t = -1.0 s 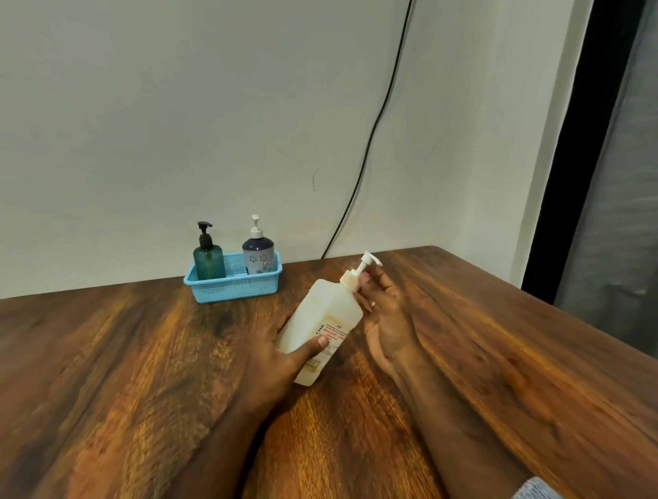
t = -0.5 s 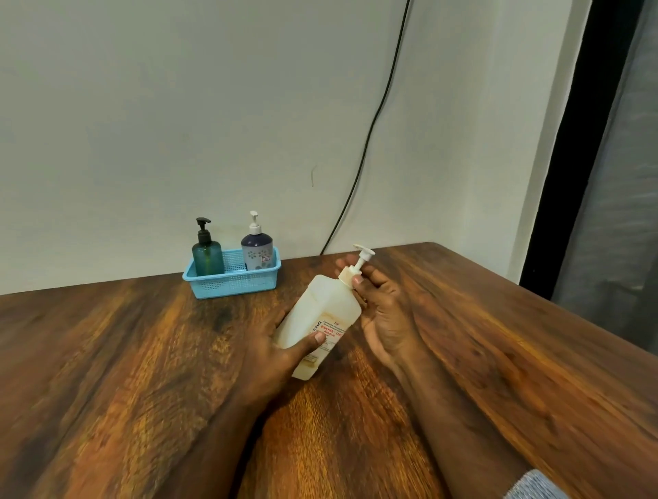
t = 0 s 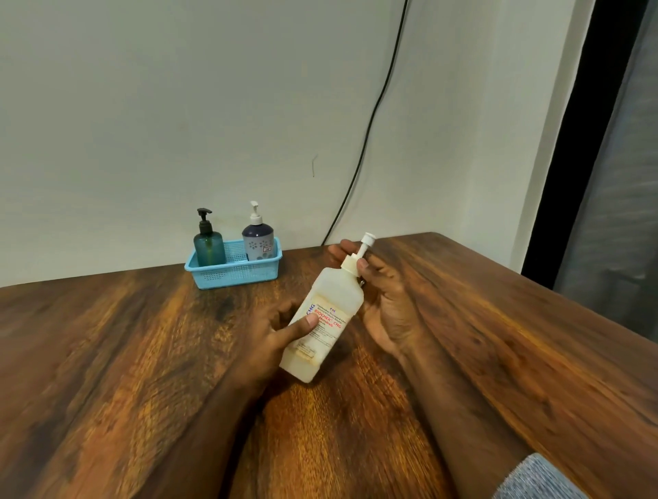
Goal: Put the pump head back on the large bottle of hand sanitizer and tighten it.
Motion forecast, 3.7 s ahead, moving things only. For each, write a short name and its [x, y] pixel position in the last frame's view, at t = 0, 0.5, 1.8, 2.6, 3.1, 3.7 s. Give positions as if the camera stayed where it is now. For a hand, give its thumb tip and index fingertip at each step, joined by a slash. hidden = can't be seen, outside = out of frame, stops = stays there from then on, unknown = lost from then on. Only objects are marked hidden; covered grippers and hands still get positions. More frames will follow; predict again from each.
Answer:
large translucent sanitizer bottle: [322, 323] [323, 323] [314, 302] [371, 269] [428, 222] [426, 224]
white sanitizer pump head: [360, 253] [361, 253] [349, 249] [382, 220] [432, 184] [428, 188]
left hand: [319, 319]/[317, 308] [319, 317]/[318, 309] [331, 324]/[297, 286] [341, 295]/[326, 267] [387, 244]/[378, 235] [394, 238]/[387, 228]
right hand: [356, 262]/[344, 248] [359, 261]/[349, 249] [336, 273]/[344, 256] [365, 275]/[383, 242] [424, 228]/[435, 201] [427, 224]/[431, 204]

